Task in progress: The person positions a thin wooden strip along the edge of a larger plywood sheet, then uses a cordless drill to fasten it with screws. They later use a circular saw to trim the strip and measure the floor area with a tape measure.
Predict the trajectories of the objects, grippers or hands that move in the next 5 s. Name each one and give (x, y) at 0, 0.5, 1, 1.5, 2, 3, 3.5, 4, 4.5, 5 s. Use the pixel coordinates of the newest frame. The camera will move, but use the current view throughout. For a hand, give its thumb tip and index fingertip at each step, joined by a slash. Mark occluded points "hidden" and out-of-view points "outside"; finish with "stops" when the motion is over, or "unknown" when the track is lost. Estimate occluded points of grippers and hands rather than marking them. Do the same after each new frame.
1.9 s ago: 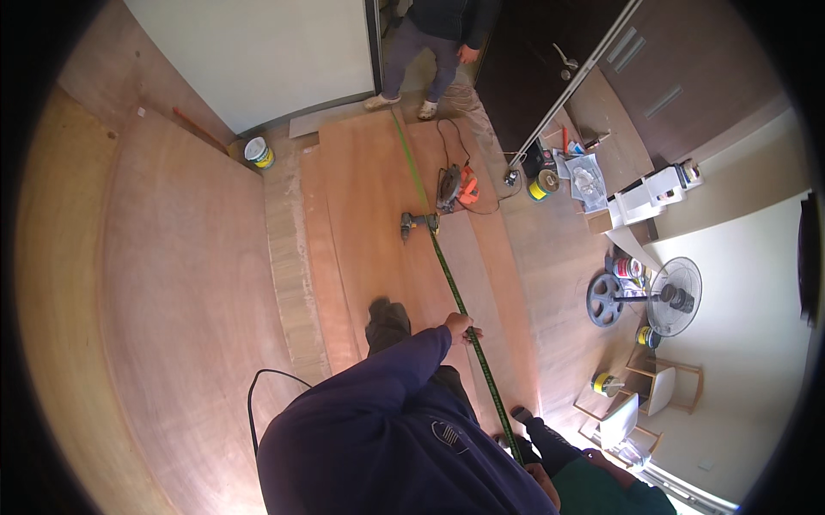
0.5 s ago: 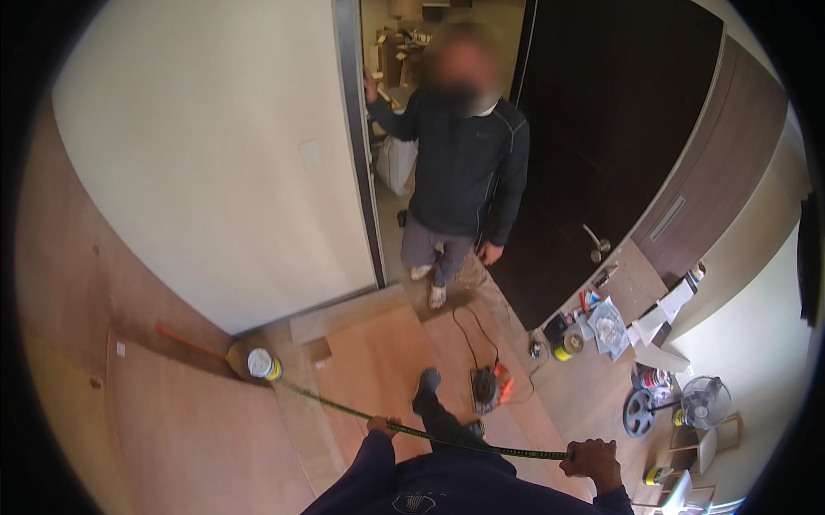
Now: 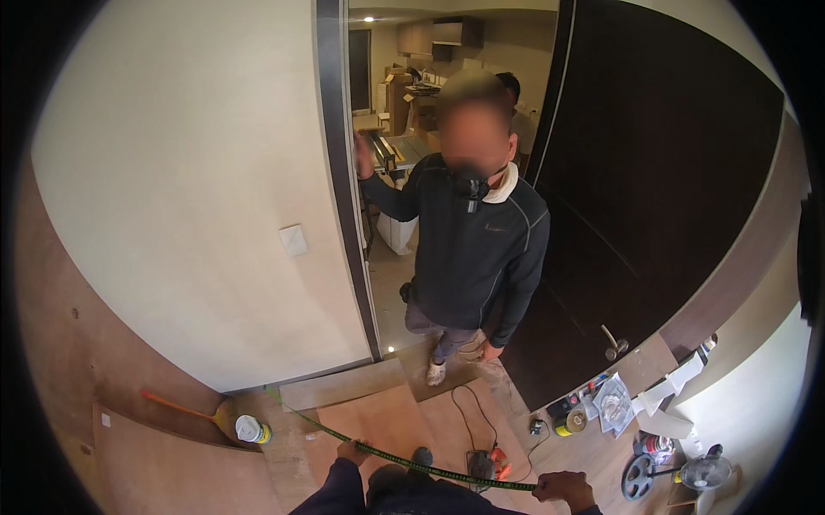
green-bladed tape measure with black case: (428, 470) (432, 440) (434, 416) (426, 404) (431, 405) (452, 404) (447, 392) (462, 372) (481, 297) (487, 230)
left hand: (351, 439)/(358, 440) (401, 420)/(406, 426) (378, 431)/(374, 437) (384, 399)/(381, 413) (368, 418)/(365, 427) (366, 399)/(366, 405) (376, 335)/(377, 339) (403, 355)/(403, 359) (404, 299)/(402, 304) (398, 297)/(397, 306)
right hand: (536, 496)/(540, 492) (525, 489)/(531, 489) (506, 480)/(510, 485) (488, 491)/(491, 497) (485, 493)/(488, 500) (479, 488)/(481, 497) (477, 476)/(477, 486) (476, 453)/(475, 459) (483, 349)/(479, 356) (489, 262)/(484, 267)

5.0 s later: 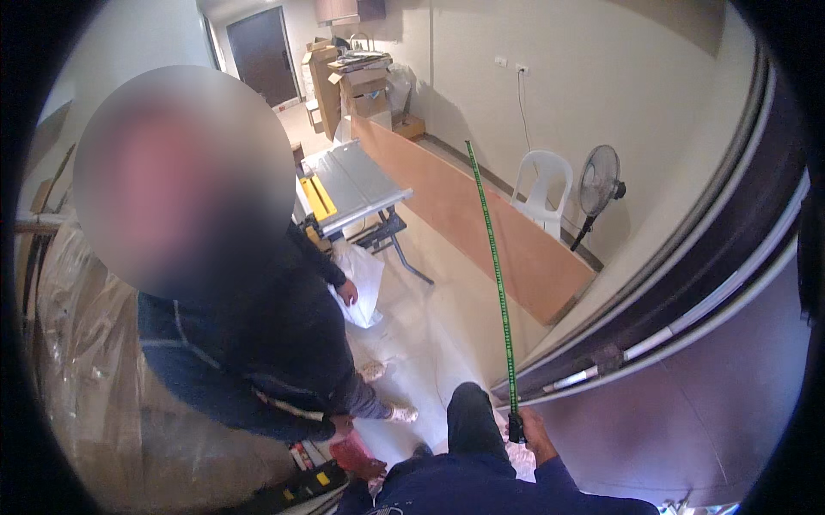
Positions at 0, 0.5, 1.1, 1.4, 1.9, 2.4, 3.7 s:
green-bladed tape measure with black case: (508, 341) (483, 240) (478, 200) (463, 180) (448, 155) (427, 140) (387, 113)
left hand: (387, 458)/(389, 465) (426, 350)/(426, 357) (440, 238)/(439, 245) (435, 209)/(433, 215) (412, 165)/(412, 171) (394, 148)/(394, 154) (389, 126)/(392, 128)
right hand: (520, 410)/(512, 417) (498, 283)/(494, 290) (498, 235)/(495, 241) (482, 208)/(480, 214) (460, 165)/(458, 172) (434, 145)/(431, 150) (379, 108)/(387, 116)

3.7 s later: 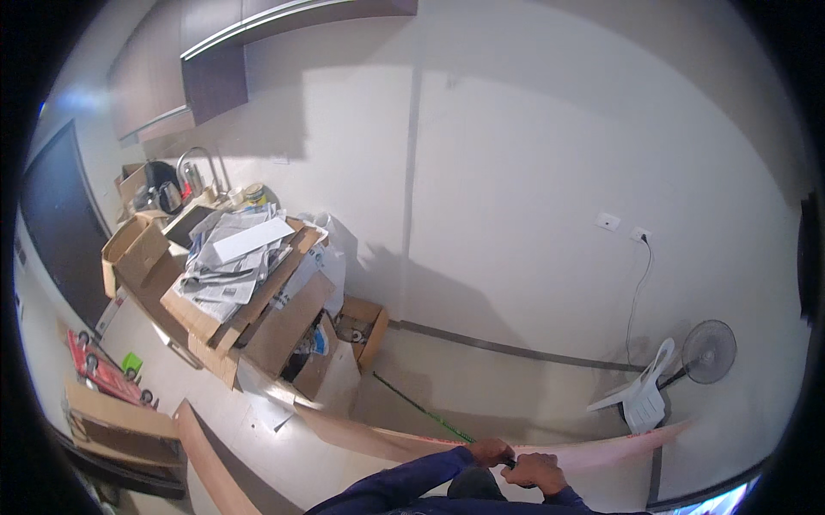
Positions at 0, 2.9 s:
green-bladed tape measure with black case: (458, 433) (564, 304)
left hand: (502, 464)/(506, 462) (393, 131)/(391, 133)

